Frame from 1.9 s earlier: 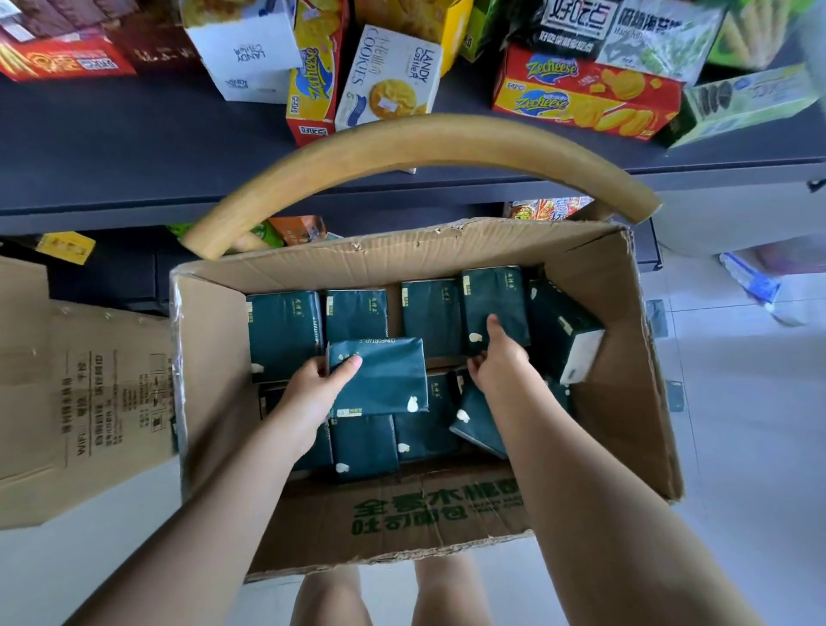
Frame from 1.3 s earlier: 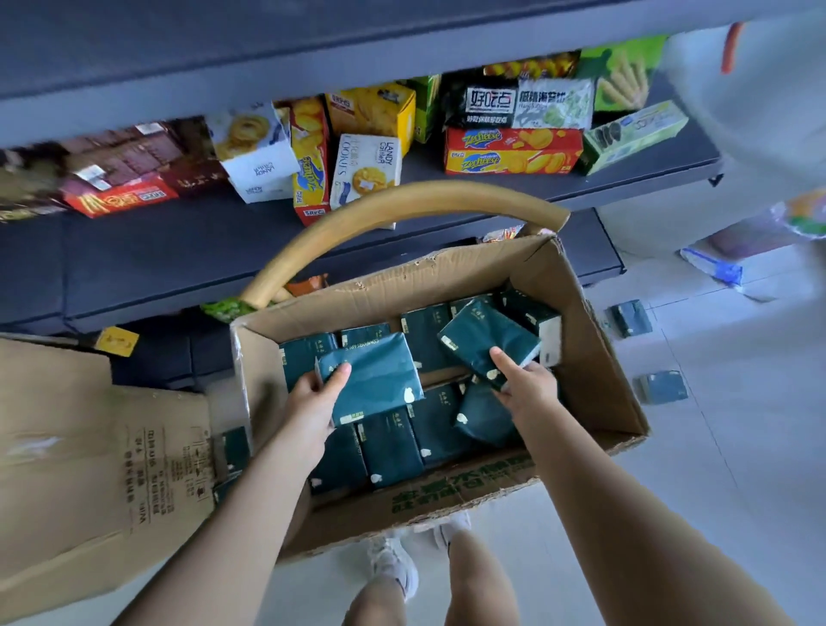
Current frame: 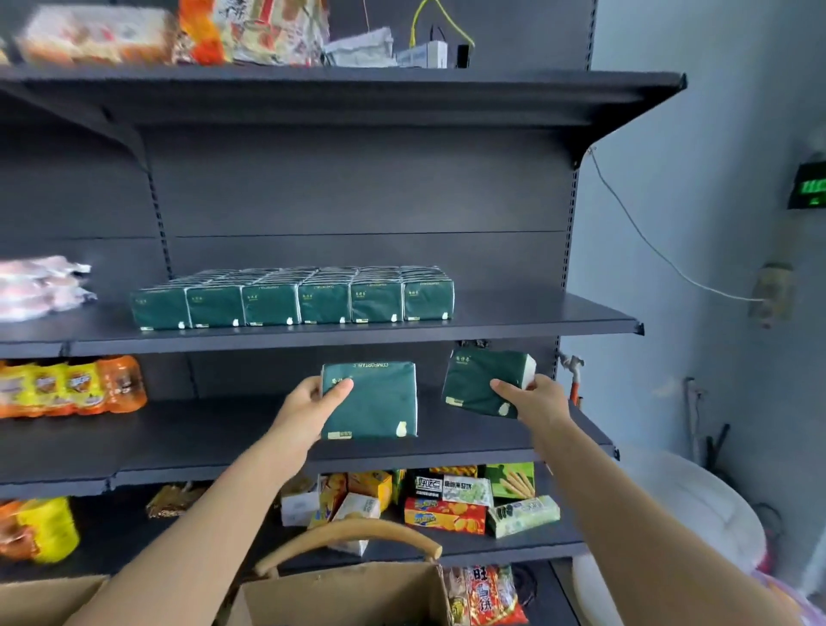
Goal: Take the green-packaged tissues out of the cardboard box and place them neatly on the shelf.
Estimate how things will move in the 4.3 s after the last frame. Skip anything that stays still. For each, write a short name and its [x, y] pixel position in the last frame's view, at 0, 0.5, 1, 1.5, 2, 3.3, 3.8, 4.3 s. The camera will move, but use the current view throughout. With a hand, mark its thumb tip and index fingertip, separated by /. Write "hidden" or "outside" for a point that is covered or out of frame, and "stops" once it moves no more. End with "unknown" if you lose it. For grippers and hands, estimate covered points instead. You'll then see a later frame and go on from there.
green tissue pack: [487, 381] [475, 297] [487, 258] [466, 272] [456, 283] hidden hidden hidden
green tissue pack: [369, 399] [374, 317] [400, 266] [424, 243] [424, 239] [474, 253] [465, 276] [458, 281]
left hand: [348, 378]/[344, 382] [359, 299]/[357, 301] [389, 252]/[387, 254] [414, 231]/[409, 233] [414, 227]/[410, 231] [452, 255]/[444, 247] [451, 287]/[429, 289] [452, 281]/[430, 291]
right hand: [492, 380]/[516, 393] [480, 296]/[491, 302] [491, 258]/[503, 256] [470, 272]/[481, 265] [460, 284]/[471, 283] [483, 250]/[483, 244] [471, 272]/[477, 274] [465, 279]/[474, 280]

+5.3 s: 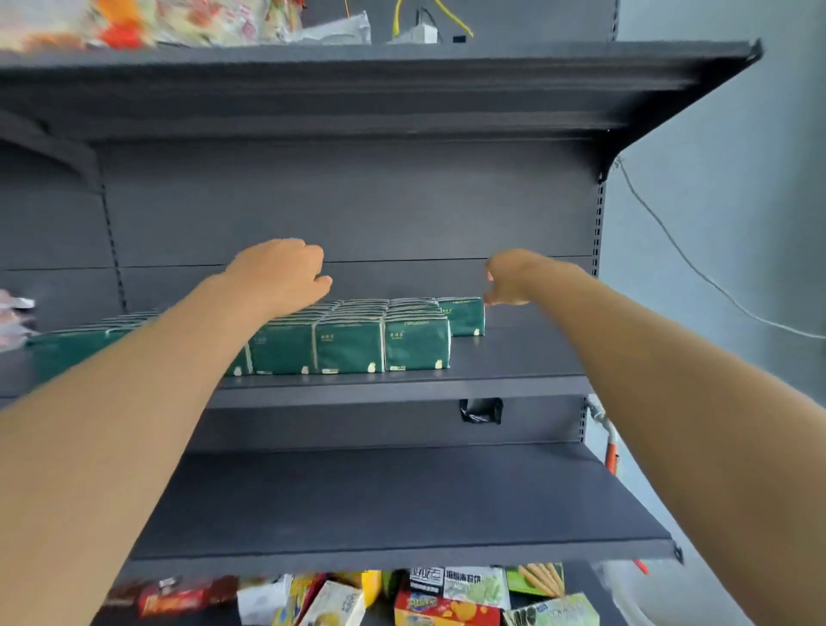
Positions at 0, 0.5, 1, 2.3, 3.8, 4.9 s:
left hand: [327, 270]/[310, 271] [41, 191]/[21, 194] outside outside outside outside
right hand: [484, 296]/[494, 279] [365, 231]/[410, 208] [270, 335]/[331, 275] outside outside outside

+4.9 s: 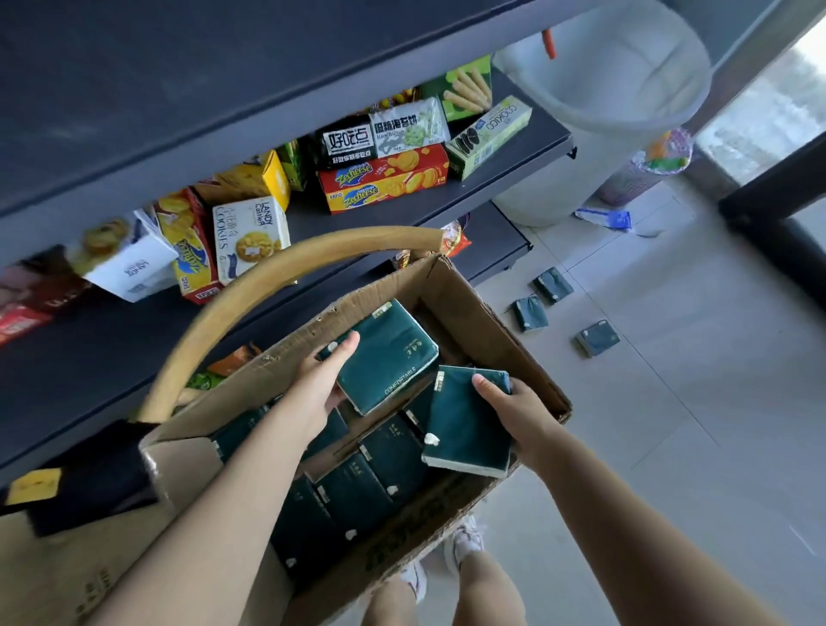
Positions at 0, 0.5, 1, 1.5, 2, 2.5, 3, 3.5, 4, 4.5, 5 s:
green tissue pack: [467, 421] [608, 309] outside hidden hidden outside outside hidden hidden hidden hidden
green tissue pack: [381, 356] [504, 228] hidden hidden hidden hidden hidden hidden hidden hidden hidden
left hand: [359, 332]/[346, 345] [413, 242]/[402, 224] unknown
right hand: [468, 373]/[475, 382] [621, 281]/[629, 273] unknown

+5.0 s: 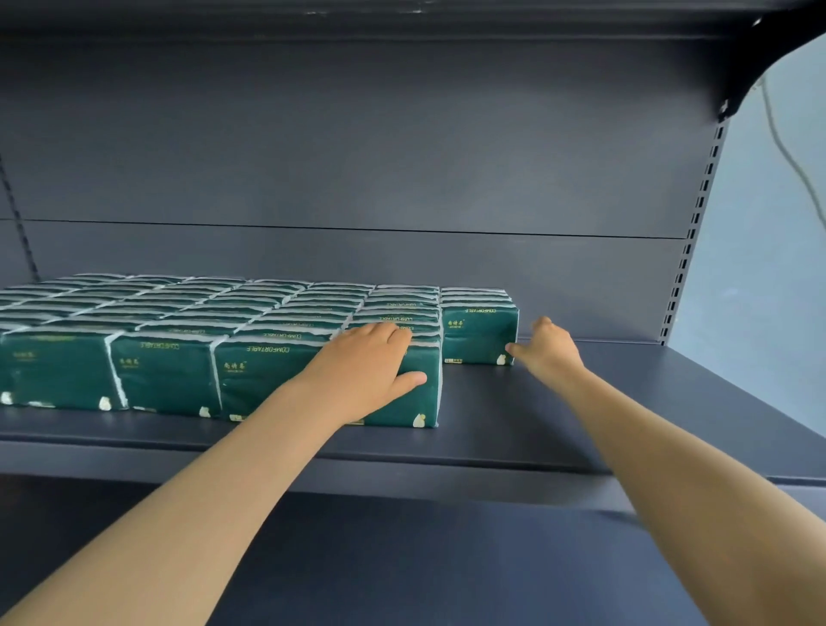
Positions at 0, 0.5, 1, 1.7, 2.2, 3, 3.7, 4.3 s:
left hand: [428, 368]/[411, 329] [247, 316]/[223, 283] outside outside outside outside outside outside
right hand: [510, 345]/[533, 337] [502, 381]/[529, 345] [242, 479]/[361, 380] outside outside outside outside outside

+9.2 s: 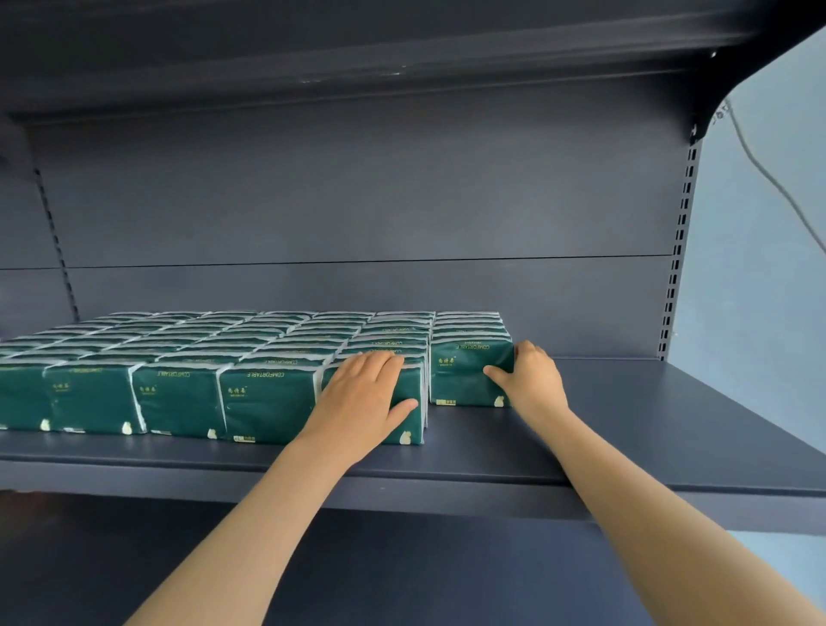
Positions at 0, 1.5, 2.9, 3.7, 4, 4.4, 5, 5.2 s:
green tissue pack: [472, 372] [358, 466] hidden hidden hidden hidden hidden hidden
left hand: [410, 413]/[393, 372] outside outside outside outside outside outside outside
right hand: [488, 366]/[510, 362] [231, 298]/[271, 241] outside outside outside outside outside outside

